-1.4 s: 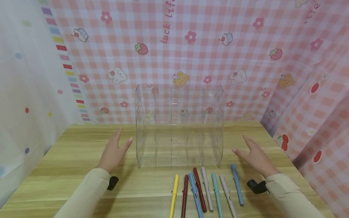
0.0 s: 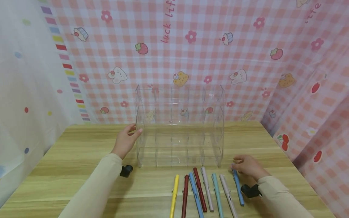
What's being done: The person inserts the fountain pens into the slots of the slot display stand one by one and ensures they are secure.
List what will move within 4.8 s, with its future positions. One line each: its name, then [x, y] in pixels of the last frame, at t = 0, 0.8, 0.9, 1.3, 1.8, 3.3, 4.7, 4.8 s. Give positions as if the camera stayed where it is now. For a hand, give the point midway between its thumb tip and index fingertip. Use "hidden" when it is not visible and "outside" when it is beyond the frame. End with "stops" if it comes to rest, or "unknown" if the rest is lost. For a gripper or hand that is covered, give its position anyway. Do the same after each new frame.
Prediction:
blue fountain pen: [238, 185] [238, 185] [238, 185] [240, 185] [239, 177] [232, 123] [211, 84] [210, 83]
right hand: [229, 160] [228, 165] [229, 165] [229, 165] [233, 155] [239, 107] [223, 77] [222, 76]

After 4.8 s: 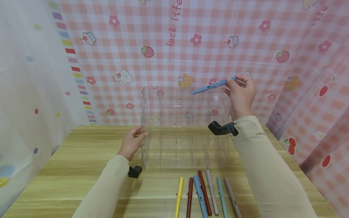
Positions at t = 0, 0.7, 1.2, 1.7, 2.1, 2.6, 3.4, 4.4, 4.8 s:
blue fountain pen: [215, 85] [204, 86] [197, 89] [195, 90] [194, 91] stops
right hand: [227, 78] [214, 80] [206, 82] [203, 83] [201, 83] [201, 84] [221, 81] [239, 123] [233, 140]

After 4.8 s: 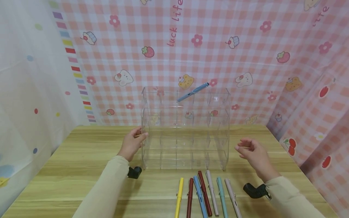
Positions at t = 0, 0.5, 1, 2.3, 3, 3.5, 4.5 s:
pale pink fountain pen: [233, 199] [233, 199] [233, 199] [234, 199] [241, 194] [249, 177] [239, 142]
right hand: [234, 141] [229, 160] [225, 173] [224, 181] [231, 170] [241, 154] [240, 121]

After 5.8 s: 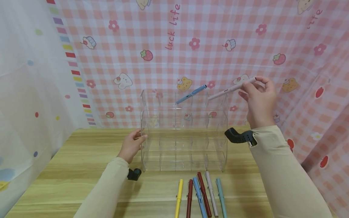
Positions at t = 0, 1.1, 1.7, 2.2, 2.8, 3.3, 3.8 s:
pale pink fountain pen: [232, 88] [218, 85] [211, 91] [208, 92] stops
right hand: [244, 80] [227, 79] [219, 84] [215, 86] stops

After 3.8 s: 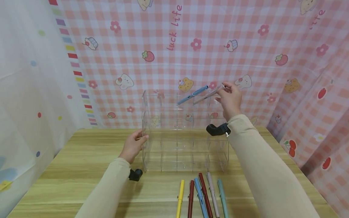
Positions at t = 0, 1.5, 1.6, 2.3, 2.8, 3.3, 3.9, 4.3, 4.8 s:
right hand: [216, 87] [218, 87] [220, 88] [236, 108] [238, 138] [231, 160] [221, 175] [218, 177] [215, 180]

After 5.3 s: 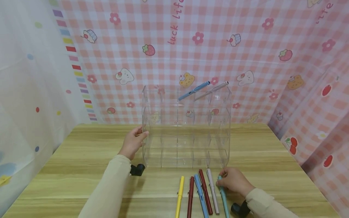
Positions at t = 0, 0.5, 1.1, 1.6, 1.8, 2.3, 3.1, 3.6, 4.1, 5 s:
mint green fountain pen: [224, 197] [225, 197] [227, 193] [226, 183] [226, 176] [220, 155] [212, 123] [209, 108] [203, 107] [194, 113]
right hand: [215, 178] [217, 178] [220, 170] [222, 157] [222, 151] [223, 134] [224, 110] [223, 101] [214, 102] [202, 106]

